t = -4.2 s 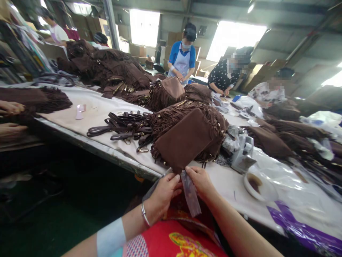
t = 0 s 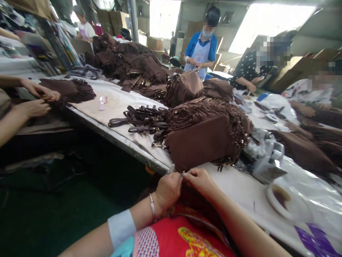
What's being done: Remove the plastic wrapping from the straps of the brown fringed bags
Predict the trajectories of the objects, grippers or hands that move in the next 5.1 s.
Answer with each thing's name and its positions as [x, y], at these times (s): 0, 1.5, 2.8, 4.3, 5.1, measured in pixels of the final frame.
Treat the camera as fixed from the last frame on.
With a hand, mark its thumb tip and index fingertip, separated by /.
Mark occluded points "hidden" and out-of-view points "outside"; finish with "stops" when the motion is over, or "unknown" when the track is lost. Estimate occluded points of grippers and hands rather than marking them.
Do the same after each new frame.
clear plastic sleeve: [180, 178] [180, 177] [177, 200] [182, 210] hidden
left hand: [181, 179]/[181, 183] [179, 178]/[179, 182] [184, 179]/[184, 185] [194, 181]/[192, 188] [190, 185]/[193, 190]
right hand: [184, 174]/[187, 183] [181, 173]/[186, 181] [187, 178]/[185, 183] [194, 175]/[197, 183] [192, 174]/[194, 184]

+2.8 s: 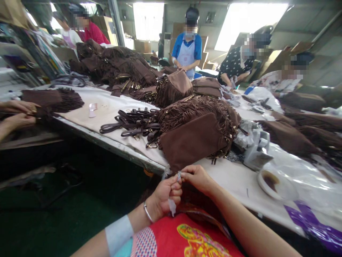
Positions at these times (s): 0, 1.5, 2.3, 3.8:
clear plastic sleeve: [174, 196] [177, 205] hidden [187, 176]
left hand: [179, 176]/[179, 181] [187, 176]/[186, 183] [184, 180]/[188, 185] [185, 171]/[187, 180]
right hand: [181, 174]/[180, 179] [186, 170]/[190, 177] [185, 170]/[188, 179] [178, 156]/[183, 163]

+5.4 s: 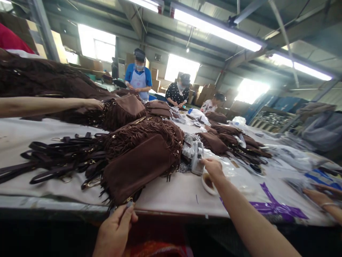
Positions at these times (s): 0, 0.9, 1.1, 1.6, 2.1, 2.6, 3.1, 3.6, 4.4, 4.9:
brown fringed bag: [137, 168] [147, 164] [146, 165] [147, 165] [146, 165] [147, 165] [145, 166] [146, 167] [152, 166] [155, 164]
clear plastic sleeve: [129, 206] [130, 212] [129, 218] [126, 234] [122, 253] outside outside outside [166, 234] [177, 252]
left hand: [134, 208]/[133, 219] [129, 215]/[133, 223] [128, 217]/[132, 224] [127, 218]/[132, 225] [130, 216]/[132, 228] [129, 222]/[127, 230] [131, 218]/[133, 228] [134, 221]/[134, 234] [147, 184]/[153, 188] [162, 179]/[166, 182]
right hand: [201, 161]/[201, 164] [141, 212]/[148, 223] [129, 213]/[135, 222] [130, 213]/[135, 221] [134, 218]/[133, 226] [131, 215]/[130, 219] [135, 212]/[136, 223] [130, 212]/[132, 216] [175, 207]/[172, 203] [178, 221]/[170, 218]

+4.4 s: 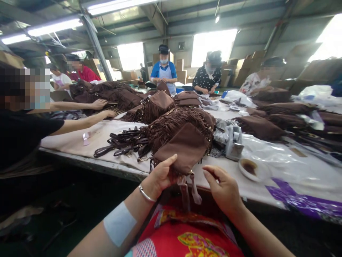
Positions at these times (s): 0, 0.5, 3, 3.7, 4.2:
brown fringed bag: [183, 148] [183, 145] [189, 79] [186, 95] [186, 95]
clear plastic sleeve: [195, 191] [204, 204] hidden hidden hidden
left hand: [178, 156]/[183, 160] [189, 153]/[193, 155] [206, 84]/[204, 89] [184, 180]/[184, 183] [167, 163]/[167, 162]
right hand: [202, 174]/[199, 172] [203, 181]/[197, 179] unknown

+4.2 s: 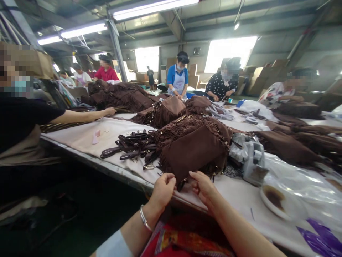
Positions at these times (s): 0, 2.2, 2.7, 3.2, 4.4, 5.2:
brown fringed bag: [191, 151] [197, 131] [192, 127] [193, 126] [192, 129] [196, 130]
clear plastic sleeve: hidden hidden hidden [300, 196] [208, 156] [212, 163]
left hand: [177, 178]/[176, 177] [208, 149]/[211, 155] [202, 151]/[204, 150] [207, 150]/[204, 153] [211, 157]/[206, 158] [212, 160]/[206, 162]
right hand: [189, 172]/[192, 174] [207, 153]/[205, 156] [277, 188]/[267, 180] [299, 191]/[300, 194] [216, 165]/[214, 165] [206, 169]/[209, 171]

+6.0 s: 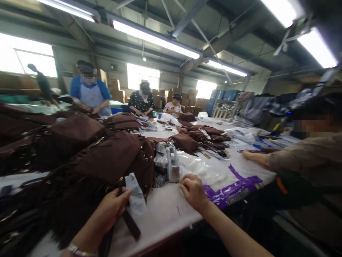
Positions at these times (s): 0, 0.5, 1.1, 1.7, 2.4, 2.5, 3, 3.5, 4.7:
brown fringed bag: [107, 157] [106, 163] [106, 161] [105, 165] stops
clear plastic sleeve: [135, 193] [131, 193] [131, 192] [131, 208] [127, 205] [126, 206] stops
left hand: [135, 189]/[130, 193] [131, 195]/[126, 199] [128, 193]/[127, 198] [125, 192]/[124, 199] [124, 193]/[122, 200] [125, 193]/[122, 201] [125, 191]/[122, 199] [125, 192]/[120, 199] [124, 193]/[120, 201]
right hand: [179, 186]/[182, 189] [125, 185]/[130, 187] [128, 183]/[132, 187] [133, 209]/[142, 212] [128, 212]/[135, 215] [127, 212]/[134, 215] [127, 213]/[136, 216] [127, 215]/[133, 218] [126, 214]/[133, 217]

